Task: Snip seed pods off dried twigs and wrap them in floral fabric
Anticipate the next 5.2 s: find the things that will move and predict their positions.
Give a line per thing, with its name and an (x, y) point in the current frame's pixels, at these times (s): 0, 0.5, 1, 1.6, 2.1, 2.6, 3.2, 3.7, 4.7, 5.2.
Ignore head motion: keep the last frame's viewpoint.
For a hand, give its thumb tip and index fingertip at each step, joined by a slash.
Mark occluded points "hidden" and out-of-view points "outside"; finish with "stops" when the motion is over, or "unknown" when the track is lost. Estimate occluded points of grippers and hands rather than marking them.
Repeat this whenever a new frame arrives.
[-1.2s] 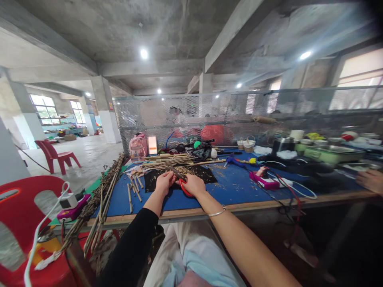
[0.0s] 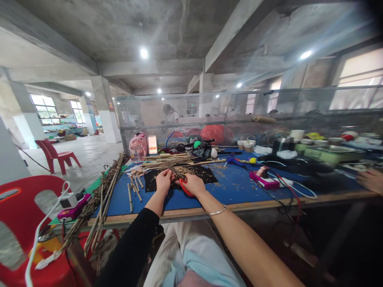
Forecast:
red-handled scissors: (181, 182) (181, 181) (181, 182) (181, 182) (194, 175) (208, 166) (210, 168) stops
dried twig with seed pods: (175, 174) (175, 173) (175, 173) (173, 173) (164, 168) (159, 161) hidden hidden hidden hidden
left hand: (173, 169)/(173, 170) (173, 170)/(174, 172) (173, 169)/(174, 172) (170, 169)/(171, 173) (166, 167)/(169, 170) (160, 164)/(161, 163) (170, 164)/(171, 164) (169, 169)/(169, 167) (169, 164)/(169, 165) (171, 165)/(172, 167)
right hand: (176, 181)/(185, 182) (176, 182)/(183, 178) (176, 182)/(184, 181) (176, 182)/(185, 182) (189, 167)/(192, 176) (202, 159)/(206, 168) (204, 169)/(208, 172) stops

